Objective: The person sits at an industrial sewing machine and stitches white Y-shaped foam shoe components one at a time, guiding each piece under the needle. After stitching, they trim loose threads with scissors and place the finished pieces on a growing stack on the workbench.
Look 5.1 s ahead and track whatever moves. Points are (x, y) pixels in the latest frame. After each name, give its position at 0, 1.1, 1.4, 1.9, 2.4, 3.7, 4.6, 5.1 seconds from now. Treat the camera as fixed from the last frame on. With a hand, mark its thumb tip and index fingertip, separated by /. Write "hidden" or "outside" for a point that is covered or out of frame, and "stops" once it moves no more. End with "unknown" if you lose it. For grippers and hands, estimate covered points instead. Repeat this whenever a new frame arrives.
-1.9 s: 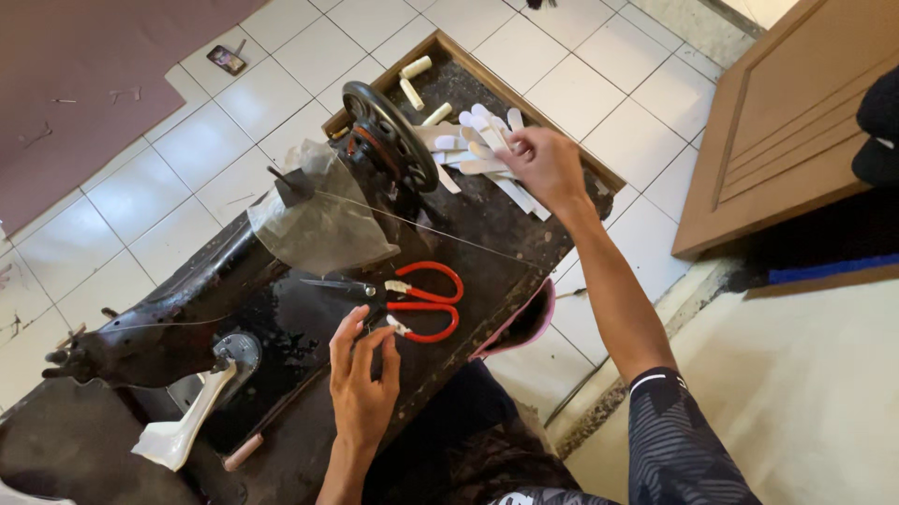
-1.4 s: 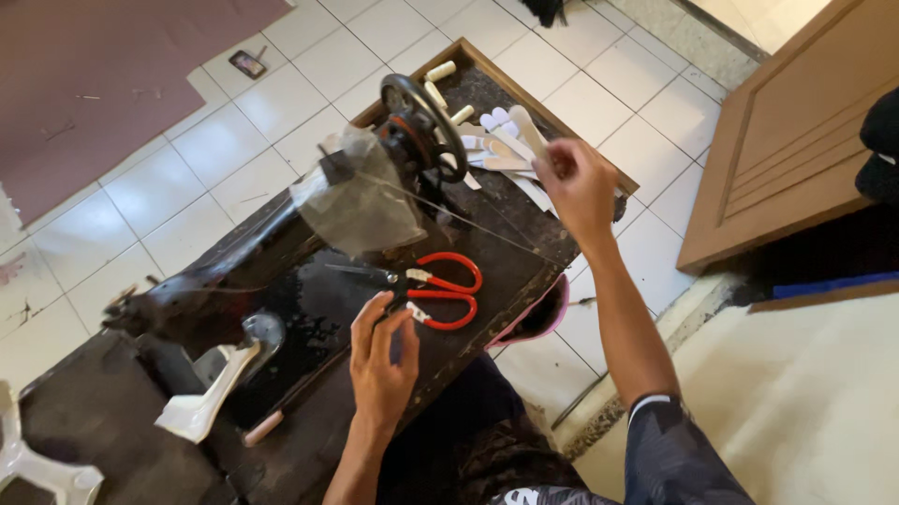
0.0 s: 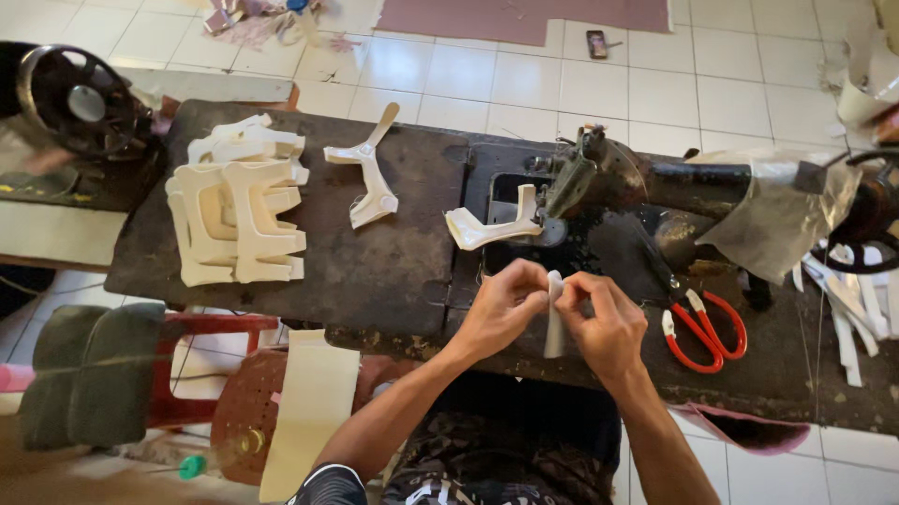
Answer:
white rounded strap strip: (555, 311) (512, 282) (492, 276) (533, 320) (561, 262) (555, 251) stops
white Y-shaped foam shoe piece: (499, 230) (499, 230) (499, 230) (499, 230) (519, 231) (513, 227) (511, 220) (514, 216)
left hand: (552, 294)/(553, 287) (508, 290)/(516, 275) (489, 283)/(497, 260) (536, 330)/(523, 289) (513, 269)/(512, 247) (499, 279)/(521, 248) (495, 287)/(517, 241) (503, 260)/(518, 242)
right hand: (564, 289)/(571, 284) (685, 290)/(676, 299) outside (553, 336)/(562, 297) (574, 262)/(574, 261) (545, 251)/(552, 242) (795, 273)/(832, 273) (555, 221)/(557, 203)

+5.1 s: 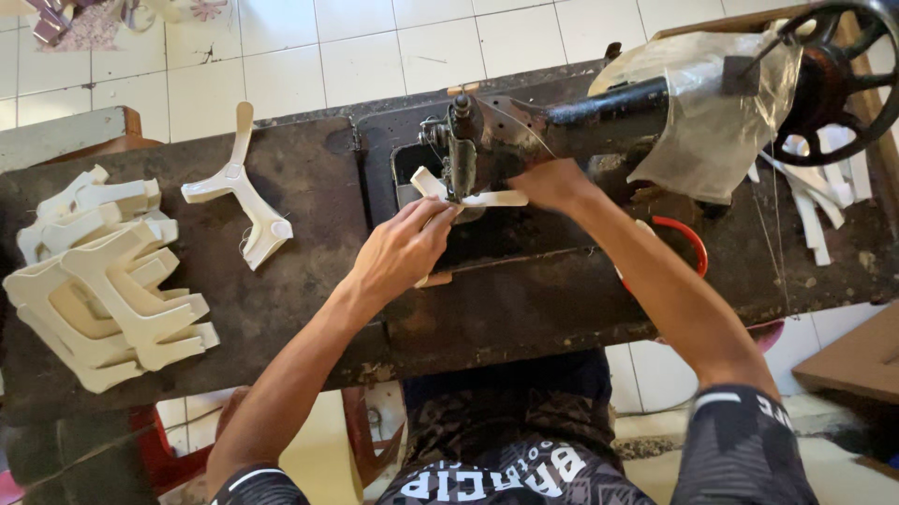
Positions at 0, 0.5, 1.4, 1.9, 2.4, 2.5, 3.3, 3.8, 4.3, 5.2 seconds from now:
white Y-shaped foam shoe piece: (431, 191) (428, 186) (431, 231) (490, 234) (489, 228) (487, 226) (486, 218) (485, 218) (472, 210) (471, 207)
left hand: (445, 229)/(453, 206) (441, 224)/(449, 207) (434, 198)/(432, 185) (450, 229)/(449, 215) (449, 224)/(445, 210) (448, 224)/(445, 209) (447, 216)/(445, 205) (446, 216)/(443, 205) (436, 209)/(433, 192) (431, 202)/(433, 190)
right hand: (490, 163)/(487, 141) (488, 206)/(481, 197) (501, 183)/(523, 198) (488, 157)/(482, 127) (492, 165)/(482, 140) (493, 166)/(483, 138) (486, 160)/(480, 125) (474, 158)/(480, 93) (484, 157)/(477, 146) (487, 159)/(481, 146)

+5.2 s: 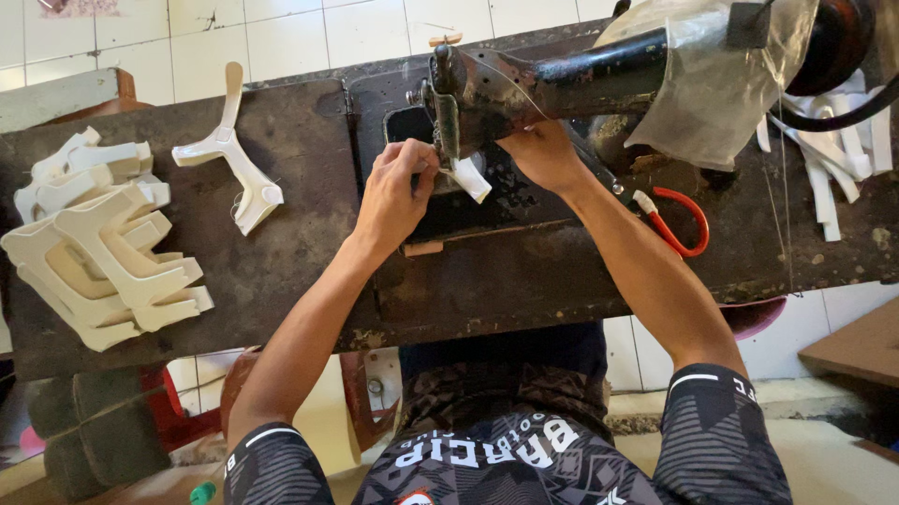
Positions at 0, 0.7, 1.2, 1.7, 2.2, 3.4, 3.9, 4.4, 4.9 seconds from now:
white rounded strap strip: hidden hidden hidden (455, 213) (451, 205) (446, 175) (443, 172) (422, 140) (420, 154)
white Y-shaped foam shoe piece: (468, 177) (470, 175) (470, 176) (401, 123) (401, 120) (401, 73) (394, 72) (374, 92) (373, 118)
left hand: (429, 172)/(430, 159) (429, 174)/(432, 160) (430, 171)/(428, 159) (451, 187)/(434, 155) (447, 200)/(432, 152) (442, 187)/(436, 147) (441, 177)/(436, 150) (440, 180)/(430, 160) (437, 184)/(428, 155)
right hand: (488, 127)/(482, 114) (488, 127)/(481, 113) (489, 124)/(479, 104) (498, 161)/(491, 155) (479, 197)/(468, 184) (486, 168)/(478, 159) (492, 132)/(486, 124) (483, 137)/(472, 122) (486, 139)/(477, 137)

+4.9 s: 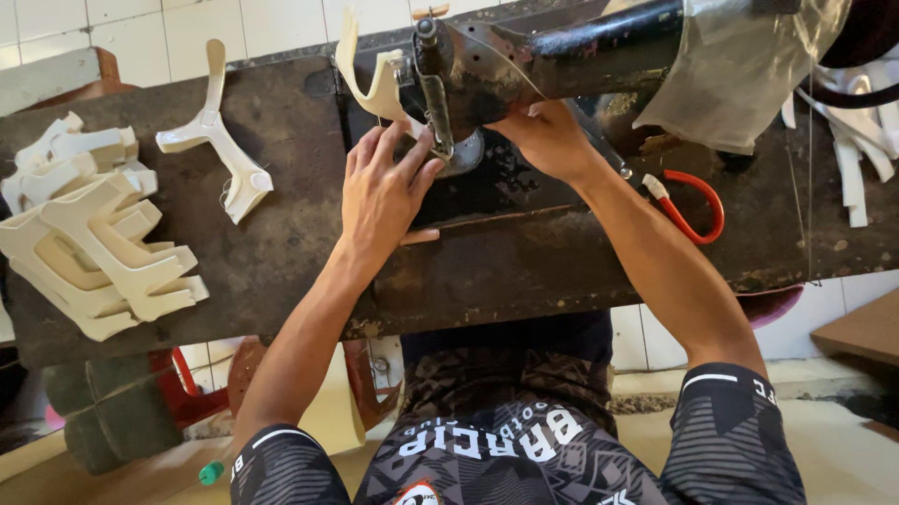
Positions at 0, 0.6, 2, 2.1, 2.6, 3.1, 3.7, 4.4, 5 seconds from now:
white rounded strap strip: (419, 133) (419, 153) (442, 162) (446, 164) (447, 168) (447, 170) (444, 158) hidden hidden
white Y-shaped foam shoe piece: (368, 95) (339, 132) (425, 231) (439, 236) (478, 250) (490, 232) (487, 208) (482, 192) (483, 169)
left hand: (437, 165)/(427, 135) (433, 177)/(420, 150) (442, 180)/(447, 163) (452, 191)/(452, 171) (451, 217)/(443, 185) (453, 217)/(449, 192) (446, 194)/(431, 149) (442, 170)/(417, 125) (440, 156)/(421, 116)
right hand: (489, 116)/(479, 113) (491, 120)/(485, 117) (483, 144)/(486, 141) (477, 165)/(469, 152) (481, 174)/(461, 162) (482, 174)/(460, 160) (486, 175)/(460, 162) (498, 164)/(485, 156) outside

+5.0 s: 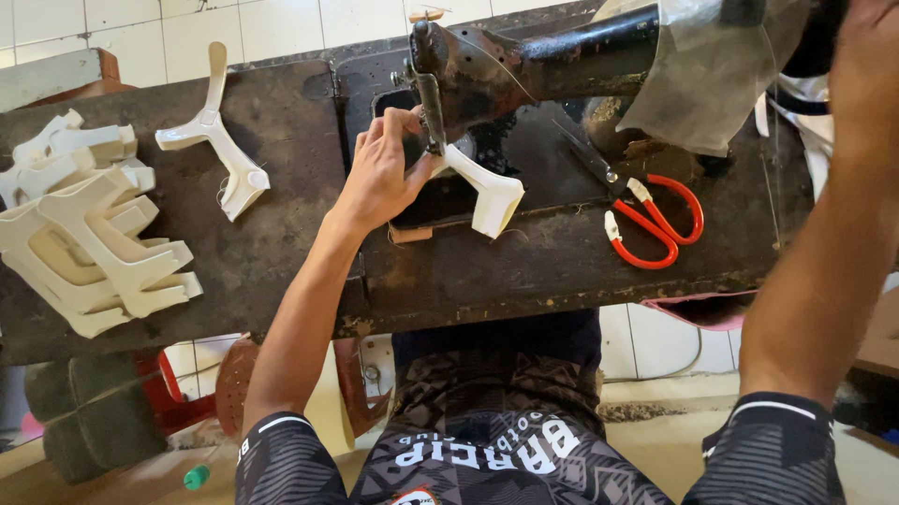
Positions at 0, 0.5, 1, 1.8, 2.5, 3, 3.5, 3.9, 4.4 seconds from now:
white rounded strap strip: hidden hidden (421, 109) (395, 189) (385, 210) (394, 219) (385, 207) stops
white Y-shaped foam shoe piece: (475, 174) (477, 171) (478, 168) (457, 240) (420, 241) (450, 239) stops
black spoked sewing machine handwheel: (832, 31) (855, 21) (855, 21) (845, 13) (836, 41) stops
small metal bobbin case: hidden hidden hidden hidden hidden hidden hidden (385, 170) (451, 251)
left hand: (434, 161)/(415, 122) (437, 164)/(410, 160) (439, 162)/(419, 171) (422, 243)/(407, 253) (397, 143)/(380, 128) (410, 146)/(412, 124) (430, 158)/(440, 149) (404, 179)/(400, 177) (441, 280)/(438, 248)
right hand: (867, 7)/(870, 1) (650, 122)/(655, 113) (483, 59)/(466, 34) outside (468, 263)/(439, 235) (468, 247)/(471, 201) (476, 230)/(482, 186) (478, 215)/(485, 178) (460, 261)/(453, 232)

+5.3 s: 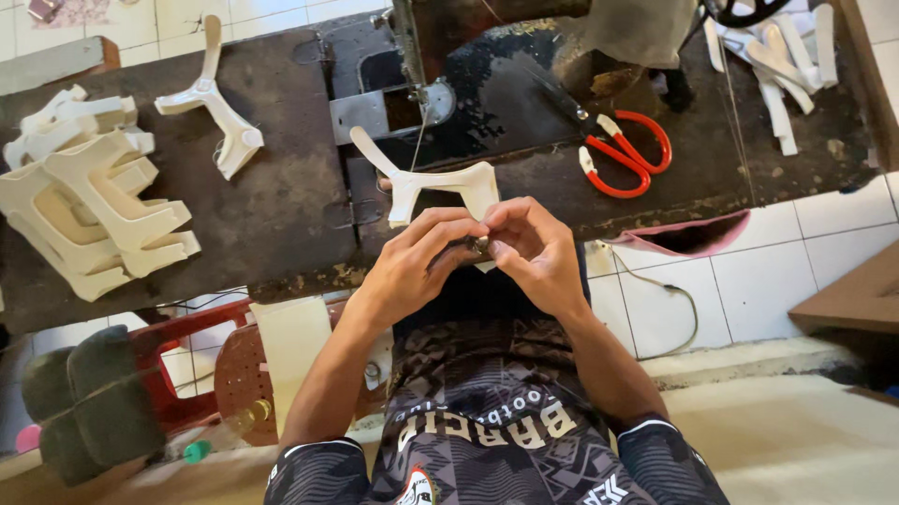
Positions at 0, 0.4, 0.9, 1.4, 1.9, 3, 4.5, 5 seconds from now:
small metal bobbin case: (480, 245) (493, 235) (504, 221) (558, 201) (541, 197) stops
small metal bobbin: hidden hidden (529, 223) (709, 275) hidden hidden hidden hidden
left hand: (469, 254)/(478, 226) (494, 250)/(493, 221) (503, 235)/(510, 212) (557, 210)/(564, 187) (587, 319)/(596, 302) (608, 270)/(616, 267) (597, 247)/(612, 253) (584, 246)/(622, 257)
right hand: (494, 244)/(495, 222) (510, 241)/(500, 211) (533, 236)/(538, 219) (709, 285)/(727, 275) (635, 275)/(659, 261) (588, 296)/(621, 261) (633, 272)/(632, 251) (631, 263)/(629, 254)

